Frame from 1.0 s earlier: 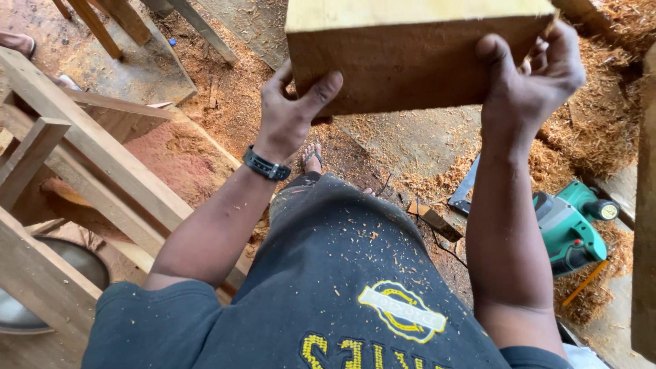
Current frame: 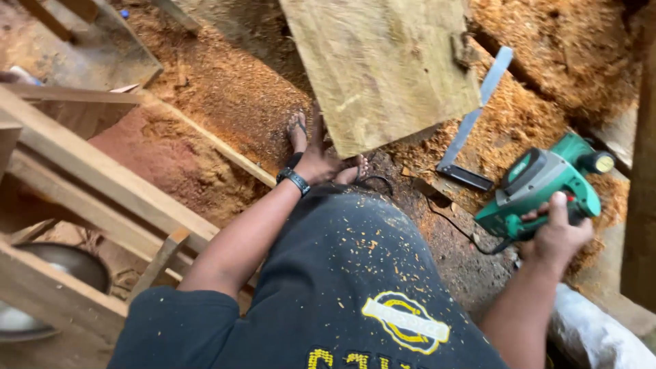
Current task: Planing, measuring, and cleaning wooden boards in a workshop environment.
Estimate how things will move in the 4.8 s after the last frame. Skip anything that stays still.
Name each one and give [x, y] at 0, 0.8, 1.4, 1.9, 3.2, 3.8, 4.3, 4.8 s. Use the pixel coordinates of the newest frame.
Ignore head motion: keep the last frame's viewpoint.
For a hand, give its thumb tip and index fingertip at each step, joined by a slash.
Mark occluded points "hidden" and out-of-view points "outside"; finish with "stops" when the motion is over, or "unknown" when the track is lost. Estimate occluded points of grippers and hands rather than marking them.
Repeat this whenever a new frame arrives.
thick wooden board: [384, 62] outside stops
green electric planer: [543, 190] [342, 115] outside outside [276, 58] outside [283, 68] outside
left hand: [357, 161]/[316, 106] [257, 175]/[257, 174] [239, 162]/[233, 166] [229, 156]/[219, 153] [238, 158]/[232, 156] [230, 164]/[226, 163] [250, 159]/[240, 157] [239, 163]/[235, 163]
right hand: [560, 194]/[565, 203] [351, 143]/[369, 151] outside outside [302, 77]/[304, 98] outside [310, 88]/[305, 112] outside

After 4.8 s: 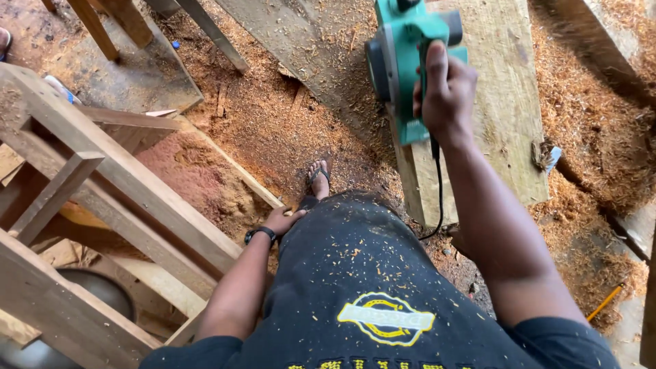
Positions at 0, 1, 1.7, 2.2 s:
green electric planer: [413, 62] [439, 170] [407, 34] [431, 134]
left hand: [306, 210]/[292, 207] [314, 207]/[299, 199] [285, 210]/[272, 208] [290, 196]/[275, 191]
right hand: [439, 45]/[418, 81] [463, 195]/[440, 204] outside/[414, 43] [454, 139]/[440, 173]

